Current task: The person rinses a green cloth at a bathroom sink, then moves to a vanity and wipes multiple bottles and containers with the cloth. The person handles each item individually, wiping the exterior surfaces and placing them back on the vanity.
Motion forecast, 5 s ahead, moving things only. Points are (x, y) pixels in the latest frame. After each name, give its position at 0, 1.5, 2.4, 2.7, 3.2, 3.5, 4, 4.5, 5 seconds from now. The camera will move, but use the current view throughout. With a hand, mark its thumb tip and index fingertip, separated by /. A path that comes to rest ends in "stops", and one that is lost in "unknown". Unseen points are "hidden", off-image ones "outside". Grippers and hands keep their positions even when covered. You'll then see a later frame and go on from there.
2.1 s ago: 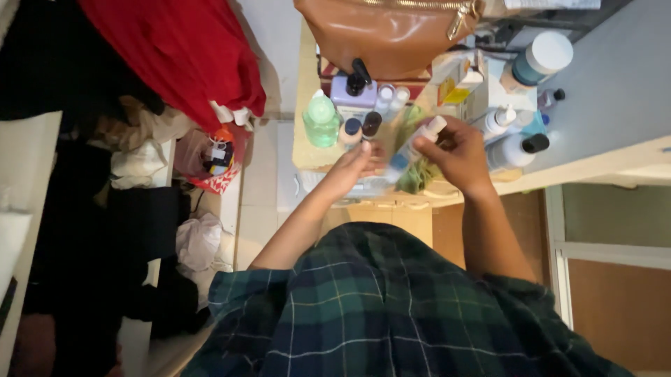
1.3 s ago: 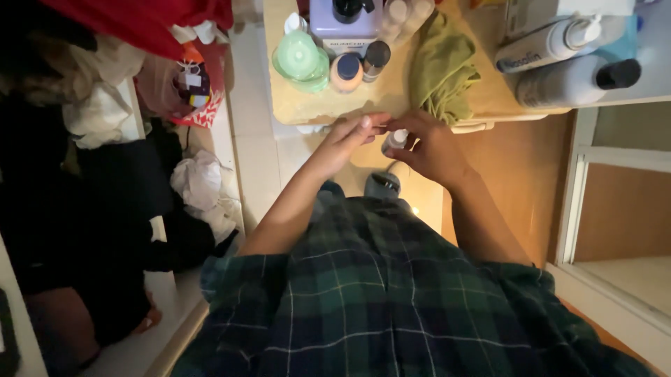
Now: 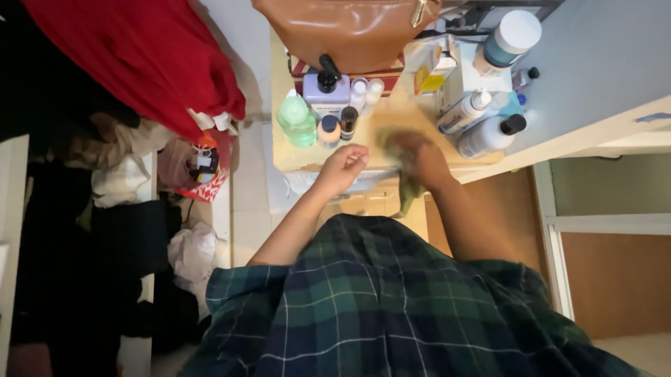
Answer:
green cloth: (404, 168) (395, 162) (382, 186) (380, 187) (416, 164) (415, 148) (399, 126) (398, 122) (402, 149)
yellow and white carton: (434, 69) (437, 71) (397, 128) (377, 136) (380, 126) (376, 128) (367, 139) stops
left hand: (367, 158)/(367, 151) (392, 154)/(384, 133) (402, 158)/(379, 107) (402, 145)/(371, 122) (402, 135)/(372, 117) (393, 129)/(356, 102) (381, 141)/(357, 117) (383, 139)/(361, 119) (383, 135)/(360, 117)
right hand: (394, 155)/(389, 141) (411, 93)/(423, 86) (406, 122)/(412, 101) (397, 166)/(410, 134) (479, 127)/(458, 123) (439, 124)/(445, 114) (386, 82)/(410, 72) (397, 106)/(396, 97) (391, 113)/(387, 95)

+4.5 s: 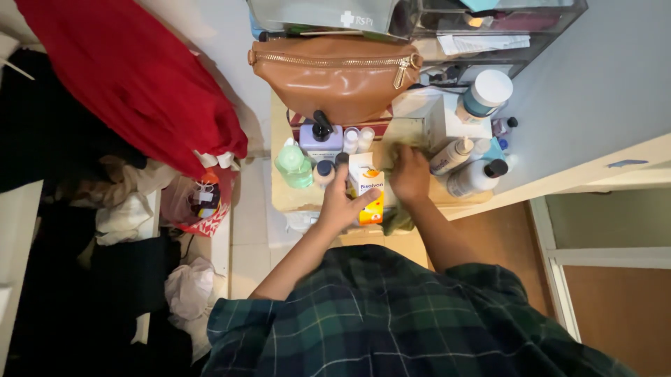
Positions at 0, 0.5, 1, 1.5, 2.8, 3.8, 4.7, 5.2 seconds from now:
green cloth: (396, 173) (401, 196) (401, 228) (406, 225) (446, 188) (380, 233) (388, 225) (444, 241)
yellow and white carton: (367, 192) (368, 188) (409, 156) (420, 123) (401, 121) stops
white pump bottle with blue lettering: (451, 156) (451, 156) (451, 156) (451, 156) (413, 191) (374, 169) (358, 161) (358, 161)
left hand: (382, 192)/(361, 172) (382, 189)/(360, 171) (420, 167)/(398, 143) (409, 128)/(412, 113) (411, 183)/(416, 175) (388, 178)/(363, 153) (397, 183)/(403, 168) (454, 198)/(450, 182)
right hand: (395, 156)/(395, 148) (390, 161)/(386, 145) (410, 218)/(398, 221) (402, 191)/(399, 183) (467, 178)/(474, 163) (375, 187)/(379, 181) (392, 192)/(385, 178) (468, 206)/(477, 200)

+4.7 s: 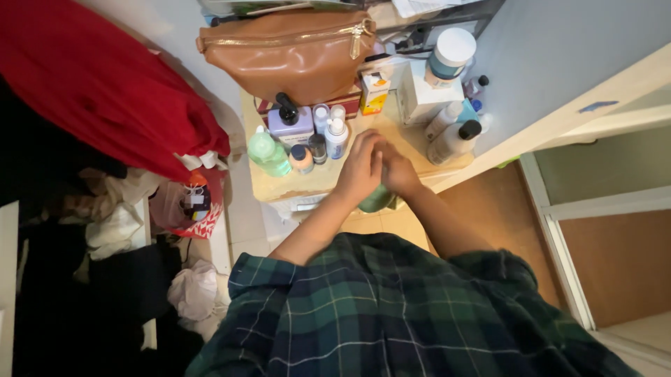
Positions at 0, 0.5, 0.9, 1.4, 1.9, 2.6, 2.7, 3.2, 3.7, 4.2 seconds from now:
green cloth: (377, 198) (434, 206) (431, 196) (405, 149) (425, 145) (389, 150) (391, 161) (394, 202) (398, 203) (431, 168)
pale grey bottle with black cap: (452, 142) (452, 142) (446, 146) (398, 183) (403, 189) (388, 182) (384, 185) (386, 137) (368, 111) (368, 111)
left hand: (380, 153)/(384, 137) (439, 163)/(434, 147) (450, 170)/(434, 132) (418, 191)/(407, 170) (412, 154)/(419, 156) (381, 146)/(384, 148) (374, 134)/(390, 146) (388, 129)/(372, 121) (407, 151)/(392, 120) (467, 82)/(434, 35)
right hand: (377, 165)/(370, 152) (454, 168)/(462, 162) (447, 171)/(446, 172) (409, 151)/(409, 142) (428, 132)/(396, 141) (385, 149)/(379, 132) (387, 158)/(388, 132) (391, 162)/(399, 145) (383, 140)/(391, 128) (457, 136)/(455, 146)

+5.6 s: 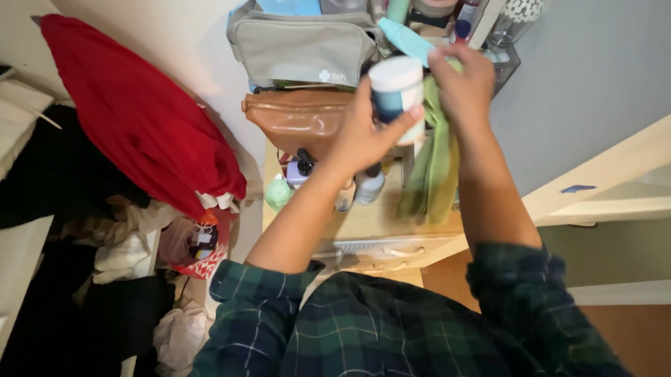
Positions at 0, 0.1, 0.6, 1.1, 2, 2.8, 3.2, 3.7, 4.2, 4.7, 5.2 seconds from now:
green cloth: (432, 162) (427, 147) (443, 141) (486, 153) (494, 152) (498, 145) (473, 153) (480, 143) (448, 185) (430, 259) (471, 237)
blue white-lidded jar stacked on a peach jar: (397, 98) (390, 69) outside outside (481, 27) (499, 22) (496, 21) (494, 44) (494, 44) hidden hidden
light blue tube: (408, 41) (414, 37) (438, 34) (510, 48) (536, 45) (548, 30) outside outside (509, 33) hidden hidden
left hand: (420, 117)/(384, 74) (411, 85)/(374, 48) (413, 8)/outside (450, 11)/outside (485, 61)/(449, 39) (505, 62)/(458, 19) (480, 46)/(462, 14) (423, 14)/outside (455, 64)/(451, 42) (433, 221)/(437, 193) (454, 214)/(453, 177)
right hand: (433, 58)/(432, 62) (426, 47)/(422, 38) (462, 49)/(472, 41) (540, 62)/(549, 51) (565, 64)/(571, 52) (573, 50)/(586, 40) (521, 21)/(514, 24) (521, 18)/(541, 1) (468, 165)/(481, 152) (455, 244)/(453, 231) (499, 228)/(509, 215)

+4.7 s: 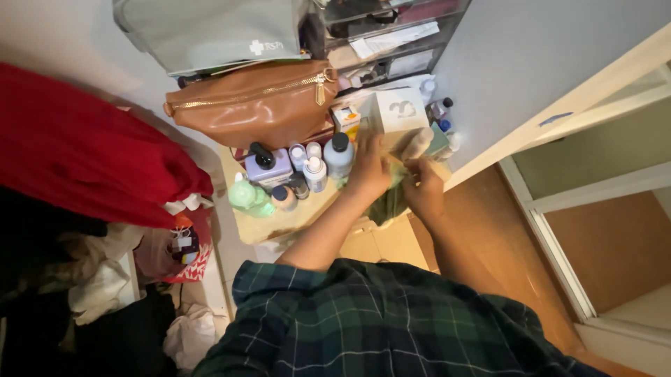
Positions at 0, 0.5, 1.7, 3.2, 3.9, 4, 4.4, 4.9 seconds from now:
green cloth: (390, 197) (418, 165) (397, 192) (387, 194) (403, 208) (402, 205) (374, 186) (379, 184)
left hand: (385, 159)/(382, 129) (404, 147)/(394, 108) (394, 136)/(394, 110) (393, 125)/(379, 102) (391, 133)/(382, 112) (392, 134)/(383, 107) (390, 131)/(380, 99) (390, 130)/(380, 99)
right hand: (411, 177)/(407, 164) (444, 150)/(450, 134) (421, 180)/(418, 177) (421, 178)/(418, 175) (371, 161)/(376, 146) (367, 157)/(373, 149) (374, 184)/(363, 171) (386, 184)/(369, 174)

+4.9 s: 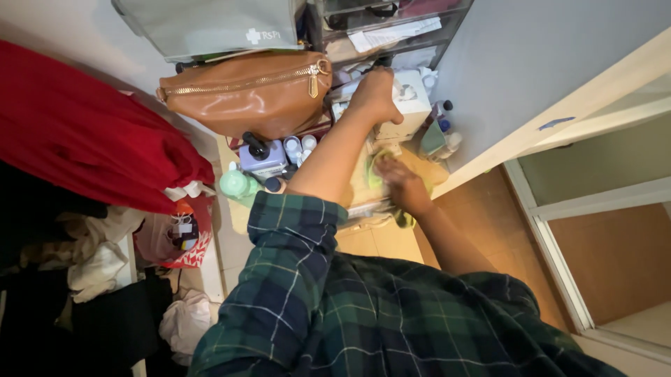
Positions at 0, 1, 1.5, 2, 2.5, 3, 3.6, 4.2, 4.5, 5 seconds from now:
green cloth: (384, 178) (392, 220) (400, 210) (400, 210) (399, 204) (398, 203) (399, 203) (391, 195) (392, 194) (394, 202)
white cube box with silver logo: (406, 104) (409, 100) (408, 105) (407, 104) (404, 106) (400, 108) (400, 105) (400, 118) stops
slim white bottle with translucent cap: hidden hidden hidden hidden hidden hidden hidden (392, 78) (381, 77) (381, 165)
left hand: (398, 123)/(389, 91) (403, 117)/(391, 66) (404, 120)/(392, 67) (401, 119)/(390, 70) (397, 124)/(386, 78) (392, 127)/(381, 83) (389, 126)/(382, 86) (411, 99)/(392, 74) (416, 71)/(406, 59) (411, 164)/(403, 145)
right hand: (392, 178)/(375, 167) (394, 185)/(388, 190) (375, 154)/(369, 132) (380, 151)/(369, 139) (400, 161)/(388, 142) (405, 157)/(404, 144) (403, 155)/(403, 151) (388, 156)/(405, 149) (378, 155)/(417, 140) (407, 154)/(407, 159)

